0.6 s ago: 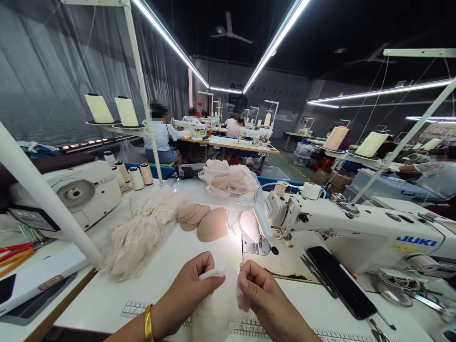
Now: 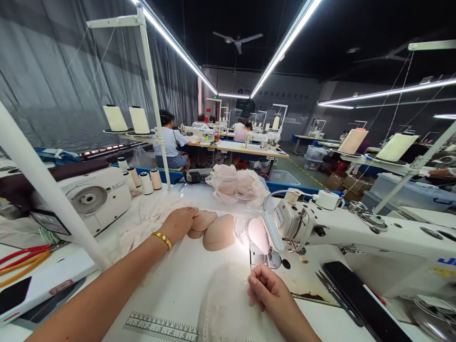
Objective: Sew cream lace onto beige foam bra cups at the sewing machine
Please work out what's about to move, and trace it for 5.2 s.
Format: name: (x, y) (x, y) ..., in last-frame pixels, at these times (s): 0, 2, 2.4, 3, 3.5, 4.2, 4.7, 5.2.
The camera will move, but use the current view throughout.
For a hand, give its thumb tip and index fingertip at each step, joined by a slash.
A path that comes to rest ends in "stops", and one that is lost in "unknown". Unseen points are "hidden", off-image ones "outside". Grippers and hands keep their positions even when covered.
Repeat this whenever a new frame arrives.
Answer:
cream lace piece: (227, 304) (247, 283) (253, 255) (248, 257) (246, 257) (239, 242) (238, 240) (240, 234)
beige foam bra cup: (197, 219) (247, 288) (265, 264) (263, 260) (260, 259) (270, 262) (272, 260) (269, 256)
left hand: (190, 215)/(198, 214) (242, 287)/(236, 285) (252, 266)/(248, 272) (255, 252)/(260, 250) (253, 250)/(260, 251) (259, 271)/(261, 277) (262, 269)/(263, 275) (266, 258)/(264, 264)
right hand: (249, 273)/(252, 287) (261, 306)/(251, 300) (278, 270)/(269, 276) (280, 276)/(269, 278) (281, 276)/(269, 278) (281, 283)/(268, 285) (280, 278)/(269, 275) (281, 268)/(269, 261)

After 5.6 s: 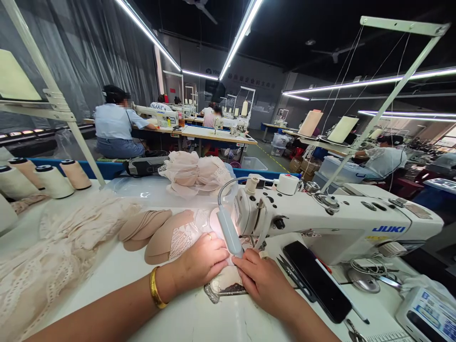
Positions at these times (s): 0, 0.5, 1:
cream lace piece: (195, 236) (193, 236) (188, 326)
beige foam bra cup: (222, 263) (219, 257) (197, 340)
left hand: (226, 258)/(226, 264) (207, 259)/(219, 262) (177, 304)/(186, 300)
right hand: (244, 269)/(232, 266) (234, 272)/(228, 268) (211, 341)/(216, 294)

